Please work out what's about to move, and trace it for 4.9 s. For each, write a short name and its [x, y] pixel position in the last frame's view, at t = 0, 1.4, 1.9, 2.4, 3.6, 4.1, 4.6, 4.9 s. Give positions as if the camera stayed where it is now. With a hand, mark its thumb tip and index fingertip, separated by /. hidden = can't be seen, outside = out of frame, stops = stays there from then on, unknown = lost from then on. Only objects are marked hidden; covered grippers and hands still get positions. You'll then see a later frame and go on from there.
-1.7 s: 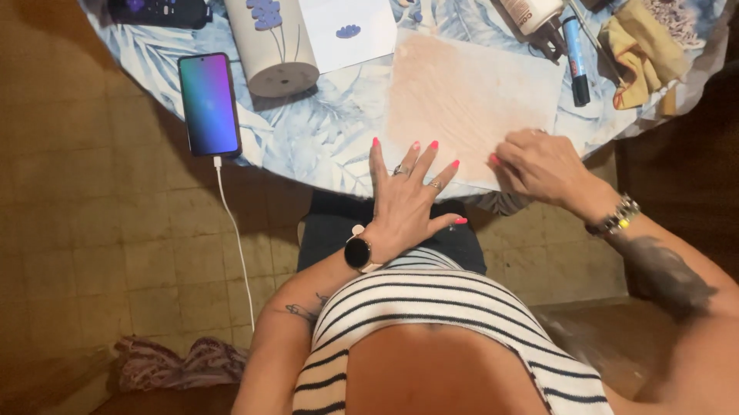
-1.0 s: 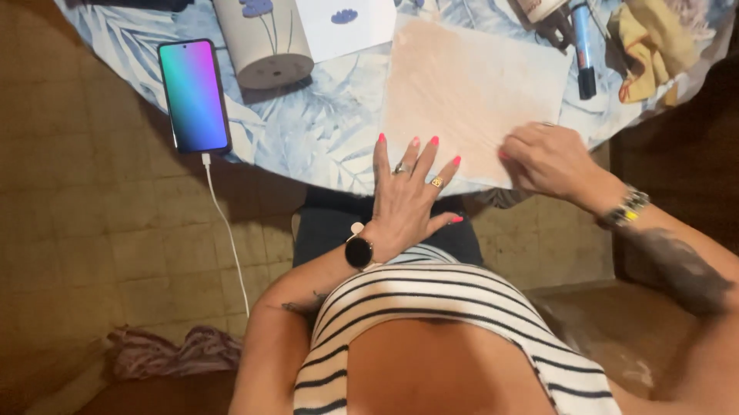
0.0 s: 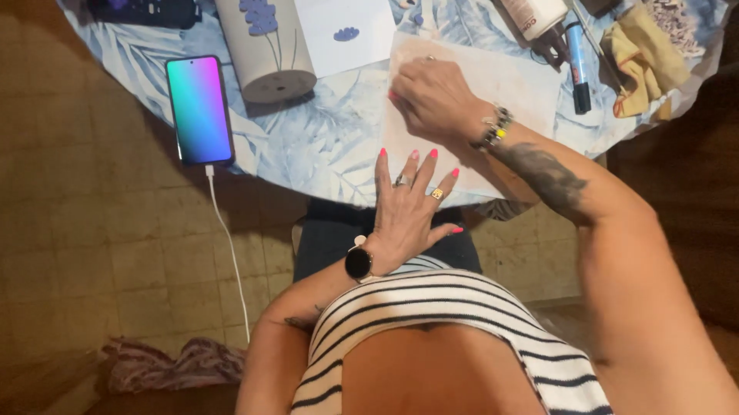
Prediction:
left hand: [459, 229]/[456, 171] [457, 226]/[460, 174] [456, 228]/[458, 173] [480, 208]/[463, 159] [452, 188]/[447, 156] [449, 198]/[444, 155] [461, 208]/[444, 153] [459, 181]/[444, 138]
right hand: [392, 92]/[414, 100] [497, 166]/[508, 163] [415, 73]/[438, 81] [500, 146]/[501, 150] [490, 160]/[500, 159] [444, 134]/[457, 133] [510, 166]/[515, 163] [482, 146]/[479, 152]

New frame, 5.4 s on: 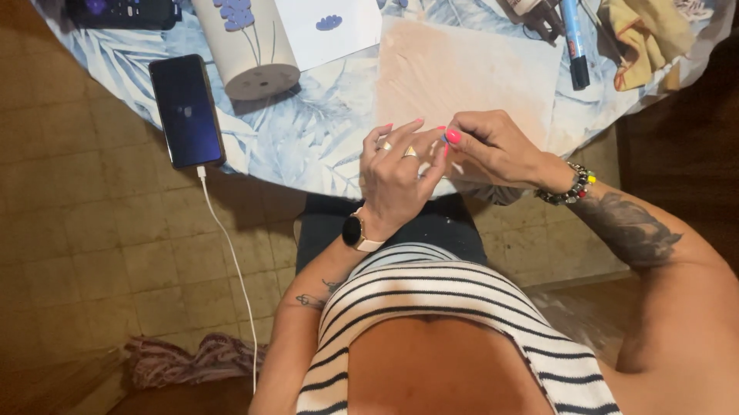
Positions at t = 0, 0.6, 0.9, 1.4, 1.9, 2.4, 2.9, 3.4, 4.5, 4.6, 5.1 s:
left hand: [442, 147]/[440, 140] [445, 176]/[435, 141] [446, 184]/[433, 142] [451, 197]/[433, 142] [449, 170]/[436, 129] [438, 145]/[439, 132] [452, 173]/[436, 134] [443, 191]/[430, 139] [447, 167]/[430, 129] [445, 159]/[435, 122] [438, 158]/[439, 140]
right hand: [448, 136]/[456, 153] [463, 139]/[473, 140] [402, 75]/[422, 87] [392, 82]/[407, 81] [494, 128]/[502, 123] [449, 132]/[451, 151] [483, 144]/[494, 143] [393, 59]/[412, 68] [470, 134]/[479, 139] [453, 143]/[455, 155] [442, 144]/[447, 157]

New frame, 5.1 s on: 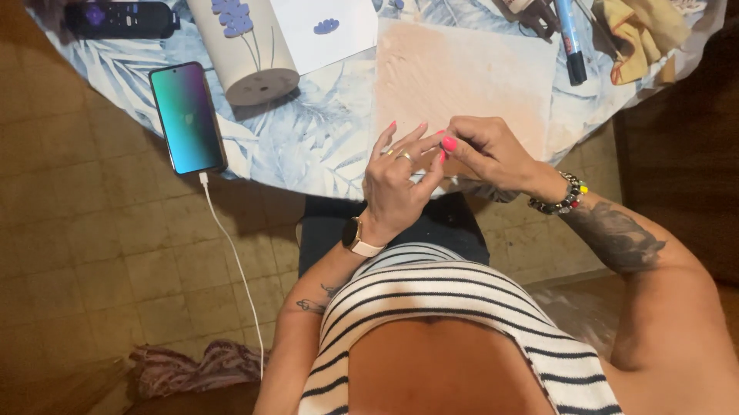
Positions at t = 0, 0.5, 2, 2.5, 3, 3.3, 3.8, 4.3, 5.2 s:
left hand: [441, 157]/[442, 140] [446, 188]/[433, 139] [446, 155]/[450, 124] [441, 155]/[445, 135] [439, 177]/[436, 147] [438, 184]/[434, 149] [450, 164]/[451, 133] [447, 156]/[450, 129] [449, 187]/[434, 140]
right hand: [444, 143]/[449, 156] [454, 135]/[457, 131] [459, 141]/[455, 158] [445, 139]/[448, 159] [475, 146]/[488, 149] [392, 62]/[408, 70] [477, 141]/[478, 149] [447, 145]/[452, 159] [423, 100]/[438, 110]

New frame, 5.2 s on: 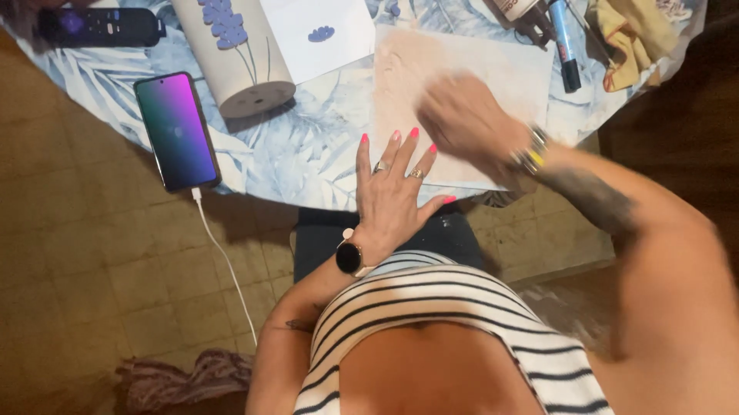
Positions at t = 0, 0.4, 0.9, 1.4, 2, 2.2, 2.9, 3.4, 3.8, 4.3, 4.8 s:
small blue-purple petal-shaped piece: hidden hidden hidden [456, 157] [455, 155] [454, 155] [453, 153] [445, 153] [434, 156] [422, 158] [425, 158]
left hand: [450, 196]/[433, 149] [453, 202]/[434, 148] [456, 192]/[438, 146] [455, 170]/[455, 151] [455, 198]/[441, 149] [454, 198]/[441, 146] [440, 171]/[451, 137] [441, 162]/[446, 142] [432, 179]/[438, 143] [416, 180]/[427, 143] [415, 173]/[428, 142]
right hand: [421, 108]/[436, 118] [420, 103]/[440, 112] [519, 153]/[523, 145] [462, 154]/[465, 171] [460, 135]/[470, 133] [391, 65]/[409, 74] [455, 158]/[459, 167] [451, 149]/[456, 165] [445, 158]/[452, 167] [450, 124]/[456, 124] [432, 171]/[440, 146]

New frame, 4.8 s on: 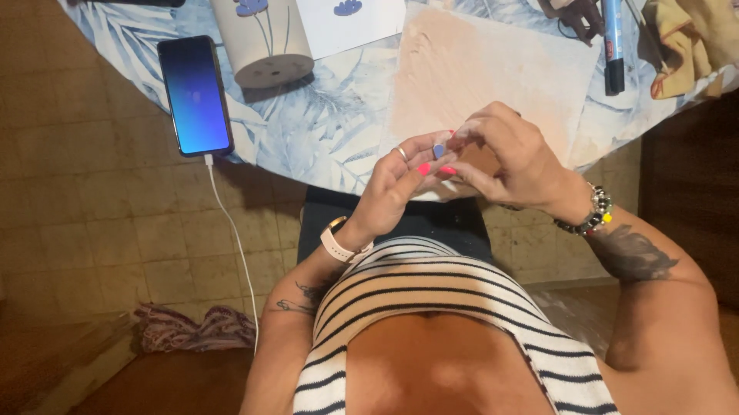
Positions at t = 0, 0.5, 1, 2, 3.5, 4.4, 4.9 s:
small blue-purple petal-shaped piece: [439, 150] [432, 159] [436, 157] hidden [424, 157] hidden hidden
left hand: [426, 165]/[445, 134] [420, 168]/[442, 139] [425, 151]/[433, 159] [418, 188]/[419, 165] [417, 171]/[420, 146] [427, 193]/[424, 163] [430, 199]/[425, 161]
right hand: [443, 165]/[455, 140] [439, 160]/[450, 153] [444, 161]/[452, 159] [423, 148]/[432, 157] [429, 156]/[430, 169] [403, 98]/[410, 89] [520, 156]/[528, 149]

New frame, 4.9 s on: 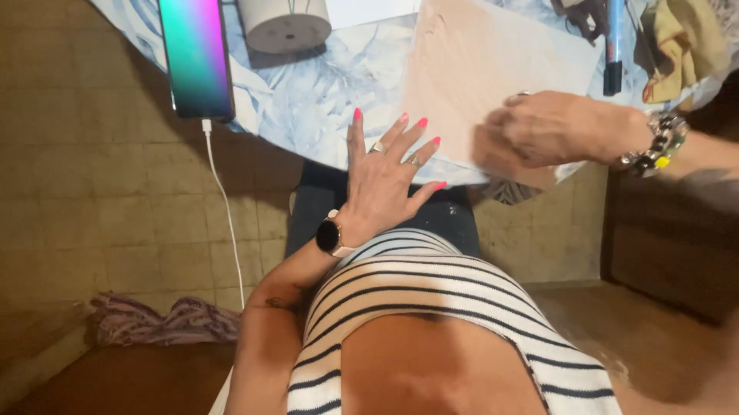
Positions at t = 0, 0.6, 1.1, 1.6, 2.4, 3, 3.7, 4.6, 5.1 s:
left hand: [441, 182]/[440, 142] [436, 142]/[451, 115] [442, 122]/[458, 123] [455, 151]/[464, 113] [434, 176]/[433, 153] [452, 135]/[434, 133] [436, 141]/[452, 113] [436, 152]/[447, 116] [440, 145]/[448, 109]
right hand: [528, 145]/[536, 139] [453, 132]/[445, 149] [460, 145]/[447, 161] [461, 139]/[445, 157] [416, 104]/[426, 104] [449, 144]/[442, 159] [447, 134]/[435, 150] [445, 123]/[432, 157] [461, 119]/[435, 161]

